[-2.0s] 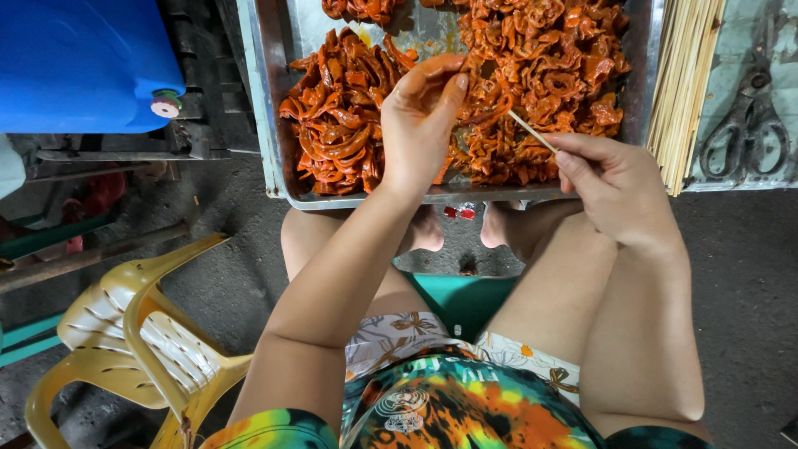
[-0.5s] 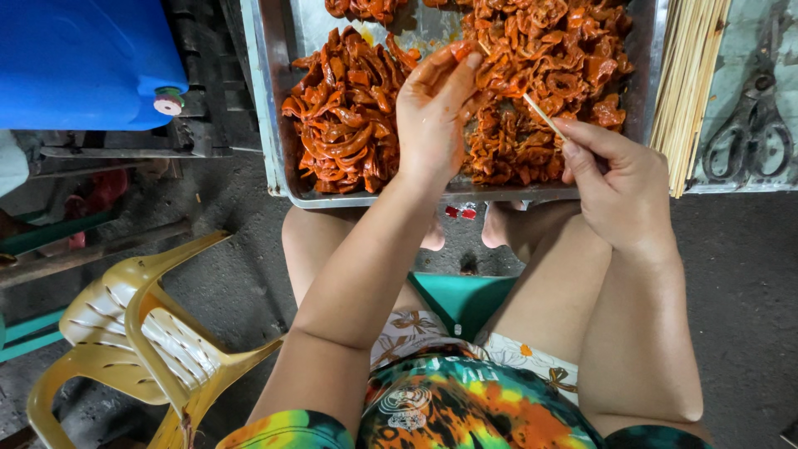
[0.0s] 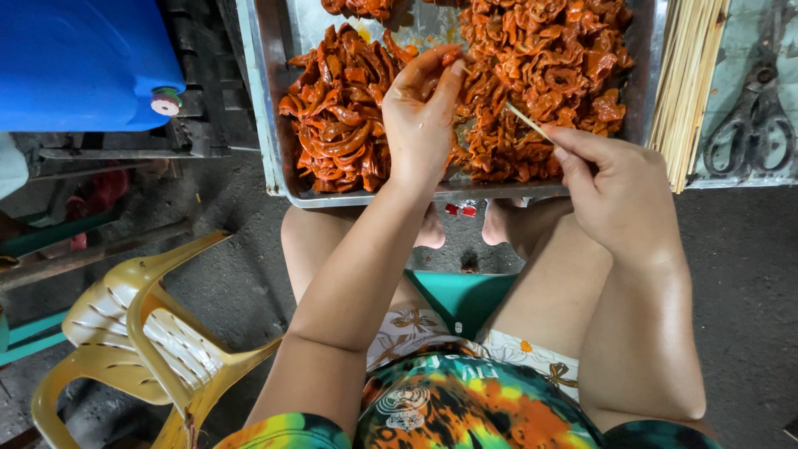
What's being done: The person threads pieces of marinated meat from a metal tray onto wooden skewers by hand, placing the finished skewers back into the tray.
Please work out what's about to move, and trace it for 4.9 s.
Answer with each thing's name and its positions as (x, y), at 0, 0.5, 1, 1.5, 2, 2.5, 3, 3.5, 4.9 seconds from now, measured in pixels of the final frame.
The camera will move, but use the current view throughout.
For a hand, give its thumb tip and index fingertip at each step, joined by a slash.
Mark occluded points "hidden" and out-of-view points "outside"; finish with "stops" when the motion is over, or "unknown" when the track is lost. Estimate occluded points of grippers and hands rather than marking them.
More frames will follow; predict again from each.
wooden skewer: (514, 109) (513, 117) (513, 112) (492, 109) (454, 103) (467, 71) (519, 56) stops
curly marinated meat strip: (474, 82) (473, 88) (485, 86) (475, 76) (439, 77) (485, 95) (532, 81) stops
left hand: (456, 69)/(455, 50) (450, 77)/(451, 62) (466, 96)/(473, 64) (449, 68)/(471, 47) (419, 58)/(444, 56) (424, 76)/(438, 52) (392, 118)/(397, 78) (425, 97)/(412, 54) (379, 78)/(386, 58)
right hand: (563, 150)/(552, 127) (565, 155)/(551, 136) (563, 149)/(550, 129) (535, 147)/(525, 130) (504, 146)/(497, 136) (519, 136)/(512, 136) (556, 121)/(548, 119) (557, 116)/(551, 115) (551, 109)/(543, 107)

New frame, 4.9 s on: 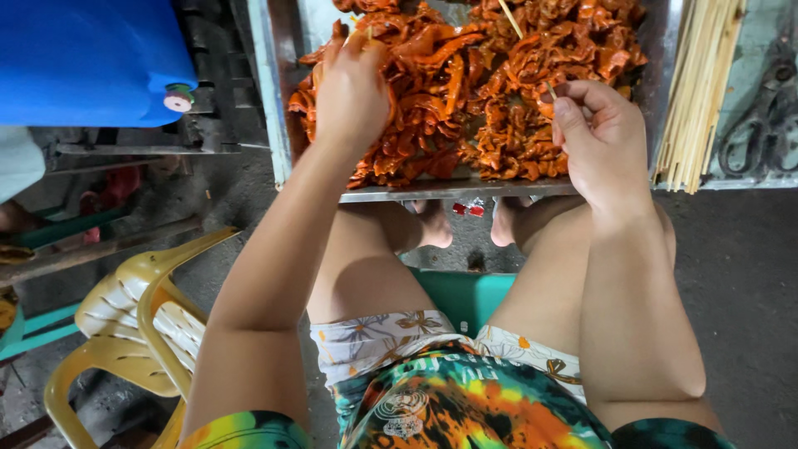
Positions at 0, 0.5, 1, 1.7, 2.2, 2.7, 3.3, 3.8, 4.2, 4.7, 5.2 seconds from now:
wooden skewer: (526, 45) (520, 53) (485, 97) (487, 95) (556, 48) (565, 40) (576, 41) (576, 40) (588, 40) (571, 44) (513, 88)
curly marinated meat strip: (537, 69) (534, 74) (507, 113) (508, 111) (568, 68) (575, 63) (584, 61) (584, 60) (594, 56) (579, 63) (536, 105)
small marinated meat piece: hidden (419, 79) (412, 40) (421, 36) hidden hidden hidden hidden hidden hidden hidden
wrinkled marinated meat strip: hidden hidden hidden hidden hidden hidden hidden (455, 52) (453, 49) (449, 44) (434, 46)
left hand: (384, 69)/(391, 49) (423, 85)/(426, 73) (417, 53)/(415, 32) (418, 56)/(418, 28) (464, 58)/outside (423, 120)/(426, 99) (482, 67)/(497, 51) (459, 53)/(464, 40) (485, 45)/(490, 11) (444, 54)/(445, 31) (416, 39)/(425, 15)
right hand: (556, 102)/(548, 99) (556, 115)/(552, 104) (539, 143)/(537, 126) (542, 142)/(539, 127) (594, 113)/(588, 102) (597, 103)/(594, 92) (605, 101)/(601, 88) (607, 105)/(602, 92) (608, 101)/(605, 86) (602, 106)/(597, 93) (570, 135)/(564, 121)

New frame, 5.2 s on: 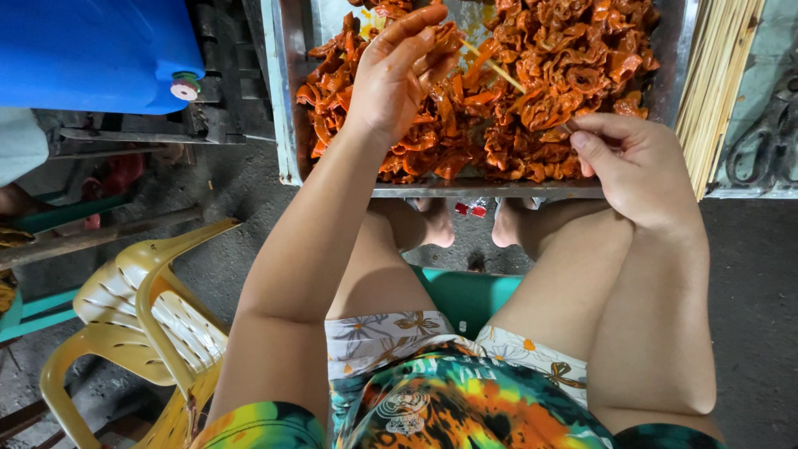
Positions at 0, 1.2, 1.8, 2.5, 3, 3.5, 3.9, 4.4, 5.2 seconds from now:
wooden skewer: (521, 90) (514, 93) (517, 89) (519, 78) (512, 81) (514, 78) (511, 82) (505, 91) (504, 90)
wrinkled marinated meat strip: (443, 45) (455, 55) (470, 50) (492, 58) (487, 43) (479, 44) (464, 38) (463, 55) (498, 72)
left hand: (425, 37)/(435, 13) (436, 33)/(442, 25) (462, 42)/(469, 32) (491, 67)/(478, 40) (491, 52)/(497, 25) (447, 49)/(458, 41) (429, 30)/(425, 13) (424, 36)/(436, 27) (454, 83)/(496, 35)
right hand: (577, 139)/(572, 125) (567, 141)/(562, 125) (566, 141)/(562, 127) (569, 137)/(567, 120) (567, 138)/(563, 120) (569, 140)/(565, 123) (568, 141)/(563, 126) (568, 146)/(565, 127) (561, 146)/(560, 128)

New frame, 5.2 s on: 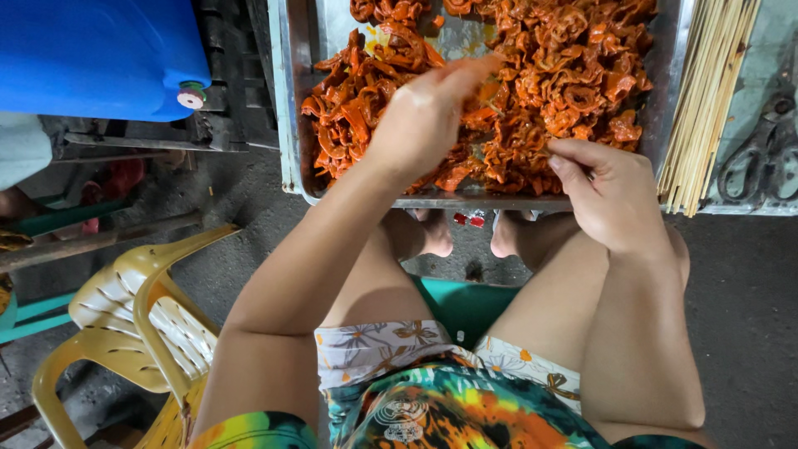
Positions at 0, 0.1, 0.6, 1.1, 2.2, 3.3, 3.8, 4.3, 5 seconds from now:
wooden skewer: (501, 109) (497, 113) (516, 95) (510, 101) (497, 103) (518, 89) (524, 80) (531, 81) (504, 108)
curly marinated meat strip: (526, 132) (525, 135) (542, 120) (537, 125) (526, 128) (544, 115) (552, 109) (557, 113) (533, 130)
wrinkled marinated meat strip: (496, 92) (510, 120) (525, 104) (519, 109) (509, 114) (530, 101) (537, 94) (543, 97) (518, 118)
smooth marinated meat strip: hidden hidden hidden hidden (399, 81) (433, 91) (452, 99) (445, 68) (441, 57)
left hand: (454, 102)/(495, 59) (468, 111)/(511, 63) (398, 117)/(404, 95) (408, 143)/(406, 132) (403, 90)/(401, 81) (435, 93)/(430, 86) (453, 106)/(447, 80) (448, 82)/(447, 72) (447, 72)/(444, 49)
right hand: (555, 163)/(555, 146) (554, 160)/(553, 143) (566, 146)/(565, 132) (561, 151)/(560, 136) (552, 155)/(550, 138) (566, 144)/(564, 129) (571, 139)/(570, 124) (577, 142)/(576, 127) (559, 153)/(560, 139)

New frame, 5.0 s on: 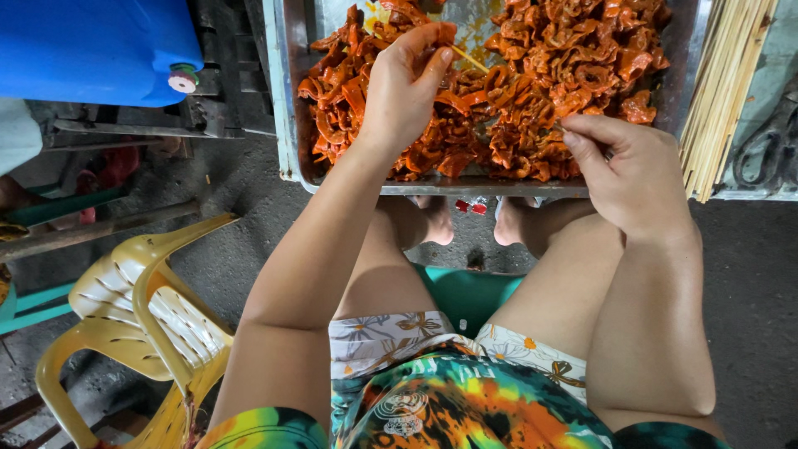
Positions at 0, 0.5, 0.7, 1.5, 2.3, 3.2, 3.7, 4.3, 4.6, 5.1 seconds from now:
wooden skewer: (511, 87) (545, 73) (615, 48) (590, 60) (545, 86) (537, 86) (533, 77) (525, 67) stops
curly marinated meat strip: (542, 111) (567, 100) (628, 76) (608, 91) (577, 115) (568, 115) (561, 110) stops
wrinkled marinated meat strip: (526, 99) (554, 85) (620, 58) (597, 73) (561, 100) (553, 101) (548, 95) stops
smooth marinated meat strip: (444, 34) (528, 58) (604, 24) (575, 41) (529, 71) (520, 73) (520, 65) stops
long ruffled marinated meat strip: hidden hidden hidden (472, 24) (467, 27) (467, 30) (482, 32) (479, 39) (481, 44) (472, 42)
left hand: (450, 49)/(447, 25) (472, 64)/(472, 16) (481, 46)/(493, 16) (462, 23)/(464, 5) (454, 23)/(463, 14) (446, 30)/(457, 7) (473, 42)/(474, 14) (467, 46)/(460, 20) (487, 67)/(464, 35) (448, 41)/(435, 19)
right hand: (570, 135)/(571, 120) (598, 127)/(595, 114) (647, 105)/(647, 94) (636, 124)/(634, 112) (603, 145)/(601, 129) (591, 143)/(588, 126) (582, 139)/(582, 122) stops

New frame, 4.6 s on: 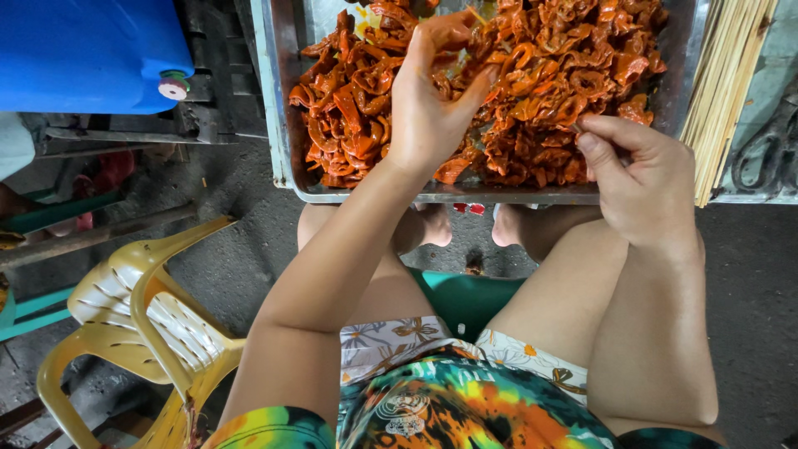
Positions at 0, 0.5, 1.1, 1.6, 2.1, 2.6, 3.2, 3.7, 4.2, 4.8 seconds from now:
wooden skewer: (527, 70) (526, 73) (521, 79) (521, 76) (521, 81) (523, 77) (535, 66) (517, 74) (513, 78) (513, 68)
wrinkled marinated meat strip: (546, 92) (546, 93) (541, 97) (539, 95) (540, 98) (541, 97) (551, 85) (537, 93) (531, 97) (530, 87)
smooth marinated meat strip: (520, 61) (516, 64) (510, 70) (507, 71) (507, 73) (509, 71) (521, 58) (506, 65) (500, 73) (499, 61)
long ruffled marinated meat strip: (481, 45) (472, 43) (446, 28) (471, 47) (458, 32) (482, 37) (479, 40) (458, 27) (457, 28) (466, 24)
left hand: (487, 68)/(464, 36) (448, 42)/(434, 19) (425, 21)/(415, 15) (457, 29)/(459, 21) (434, 30)/(426, 23) (462, 38)/(463, 23) (469, 75)/(461, 34) (431, 37)/(431, 36) (426, 26)/(427, 16) (437, 28)/(436, 4)
right hand: (584, 138)/(585, 122) (584, 138)/(585, 120) (583, 142)/(582, 125) (580, 140)/(579, 123) (577, 144)/(576, 126) (579, 143)/(578, 127) (584, 132)/(581, 116) (571, 140)/(569, 123) (572, 140)/(571, 126) (568, 134)/(566, 118)

